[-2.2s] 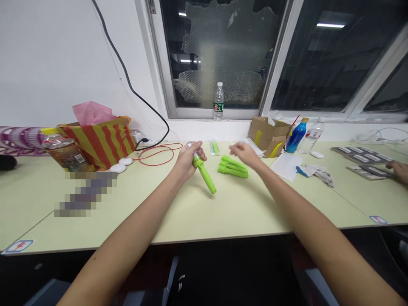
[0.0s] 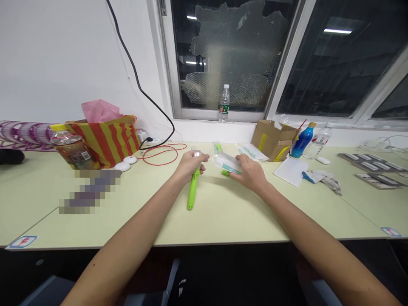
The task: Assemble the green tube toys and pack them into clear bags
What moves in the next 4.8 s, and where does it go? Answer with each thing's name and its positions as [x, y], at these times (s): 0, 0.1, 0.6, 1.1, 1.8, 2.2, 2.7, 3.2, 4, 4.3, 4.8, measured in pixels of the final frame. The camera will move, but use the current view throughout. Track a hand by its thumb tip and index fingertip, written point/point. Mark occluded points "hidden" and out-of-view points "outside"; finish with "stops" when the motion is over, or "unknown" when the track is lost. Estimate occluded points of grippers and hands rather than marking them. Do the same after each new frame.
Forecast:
green tube toy with clear cap: [193, 182] [191, 182] [177, 168] [193, 179] [193, 184] [200, 175] [198, 142] [213, 144] [225, 149] stops
clear plastic packaging bag: [228, 163] [228, 165] [230, 166] [232, 167] [235, 168] [231, 165] [232, 165] [236, 165] [236, 161] [236, 161] [240, 162]
left hand: [211, 157]/[205, 158] [211, 158]/[204, 158] [213, 165]/[215, 162] [220, 164]/[219, 163] [227, 167]/[223, 169] [213, 139]/[208, 144] [185, 117]/[182, 126] [209, 124]/[206, 128] [222, 132]/[211, 138] [220, 138]/[211, 142] [219, 134]/[208, 144]

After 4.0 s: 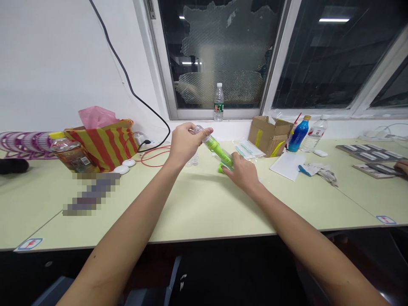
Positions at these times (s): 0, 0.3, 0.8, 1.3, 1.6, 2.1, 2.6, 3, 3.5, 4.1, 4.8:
green tube toy with clear cap: [215, 147] [217, 150] [216, 149] [217, 150] [218, 149] [216, 151] [217, 151] [217, 151] [220, 153] [222, 158] [223, 159]
left hand: [212, 130]/[201, 137] [210, 137]/[202, 141] [209, 132]/[199, 143] [213, 132]/[204, 139] [207, 128]/[204, 136] [207, 129]/[202, 138] [207, 129]/[202, 139] [208, 129]/[202, 138] [215, 134]/[206, 144] [213, 145]/[204, 152] [213, 145]/[207, 152]

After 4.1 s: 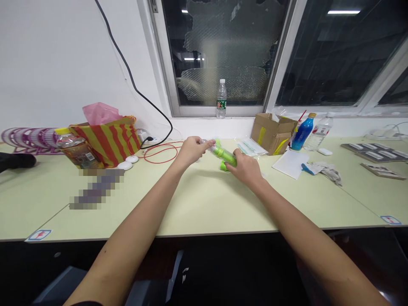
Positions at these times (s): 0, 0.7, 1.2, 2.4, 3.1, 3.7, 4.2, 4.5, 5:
green tube toy with clear cap: [224, 156] [226, 156] [228, 156] [227, 171] [224, 178] [217, 179] [218, 182] [216, 182] [215, 184]
clear plastic packaging bag: [229, 159] [229, 159] [236, 165] [234, 181] [227, 182] [217, 182] [218, 184] [214, 184] [214, 186]
left hand: [215, 142]/[206, 149] [216, 142]/[209, 149] [217, 144]/[214, 146] [211, 147]/[209, 146] [211, 151]/[210, 148] [213, 141]/[212, 145] [216, 150]/[213, 148] [213, 149]/[213, 149] [212, 149]/[212, 149]
right hand: [228, 164]/[234, 158] [227, 164]/[234, 158] [225, 163]/[230, 158] [219, 158]/[218, 158] [214, 154]/[214, 153] [220, 144]/[216, 145] [222, 146]/[219, 148] [222, 147]/[219, 148] [223, 150]/[220, 146]

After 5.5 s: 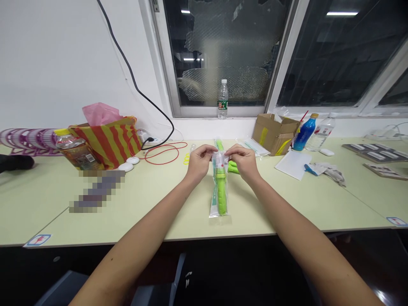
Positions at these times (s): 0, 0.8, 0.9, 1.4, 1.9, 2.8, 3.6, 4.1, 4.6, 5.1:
green tube toy with clear cap: [221, 184] [220, 186] [222, 188] [227, 190] [222, 167] [234, 149] [228, 145] stops
clear plastic packaging bag: [220, 187] [220, 188] [221, 190] [226, 193] [223, 170] [234, 152] [228, 145] stops
green toy tube: hidden hidden hidden hidden [232, 159] [232, 159] [232, 159] [232, 159] [238, 160] [236, 147]
left hand: [214, 152]/[217, 152] [218, 153]/[212, 157] [220, 154]/[213, 161] [216, 154]/[211, 162] [204, 139]/[203, 150] [195, 141]/[199, 146] [187, 163]/[189, 156] [187, 163]/[188, 157] [184, 162]/[185, 157] [186, 165]/[187, 165]
right hand: [231, 156]/[226, 155] [225, 157]/[229, 157] [225, 157]/[231, 155] [228, 158]/[227, 163] [230, 182]/[224, 179] [240, 163]/[240, 162] [234, 147]/[233, 148] [234, 164]/[234, 166] [243, 162]/[242, 162] [235, 155]/[233, 151]

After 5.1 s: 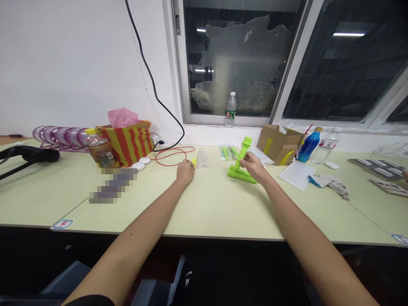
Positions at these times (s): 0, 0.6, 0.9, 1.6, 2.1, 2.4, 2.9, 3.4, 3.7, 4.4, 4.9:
green toy tube: [242, 153] [226, 175] [222, 178] [224, 176] [226, 175] [226, 175] [226, 176] [225, 177] [225, 176] [233, 177] [230, 176]
small yellow ring: [194, 164] [202, 161] [212, 167] [216, 168] [217, 169] [217, 169] [218, 170] [218, 170] [216, 170] [221, 168] [224, 168]
left hand: [193, 168]/[194, 168] [200, 162]/[203, 163] [213, 167]/[214, 171] [216, 167]/[217, 170] [218, 168]/[217, 171] [218, 168]/[216, 171] [219, 169]/[216, 173] [219, 168]/[215, 174] [217, 166]/[214, 172] [216, 166]/[216, 172] [220, 164]/[222, 168]
right hand: [241, 161]/[239, 157] [220, 182]/[218, 171] [217, 184]/[219, 165] [220, 182]/[217, 167] [221, 180]/[221, 171] [221, 180]/[218, 166] [222, 181]/[218, 168] [222, 183]/[217, 169] [219, 180]/[216, 169] [218, 170]/[219, 167] [221, 183]/[222, 161]

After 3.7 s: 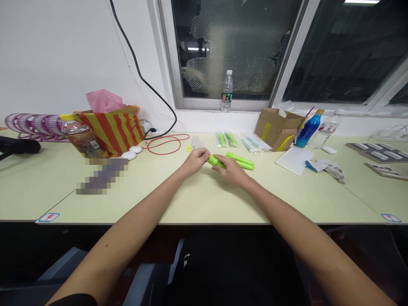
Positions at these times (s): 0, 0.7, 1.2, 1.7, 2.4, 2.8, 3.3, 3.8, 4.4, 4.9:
green toy tube: [218, 163] [222, 164] [220, 164] [226, 164] [216, 171] [217, 164] [215, 164] [224, 162] stops
small yellow ring: [209, 156] [212, 155] [216, 155] [215, 160] [213, 166] [212, 158] [211, 160] [217, 154] stops
left hand: [211, 153]/[208, 160] [210, 153]/[210, 160] [214, 151]/[216, 155] unknown
right hand: [214, 167]/[211, 157] [212, 157]/[213, 154] [216, 171]/[216, 148] [215, 165]/[216, 155] [212, 177]/[212, 154] [213, 170]/[213, 157] [216, 166]/[220, 172] [220, 155]/[219, 161] stops

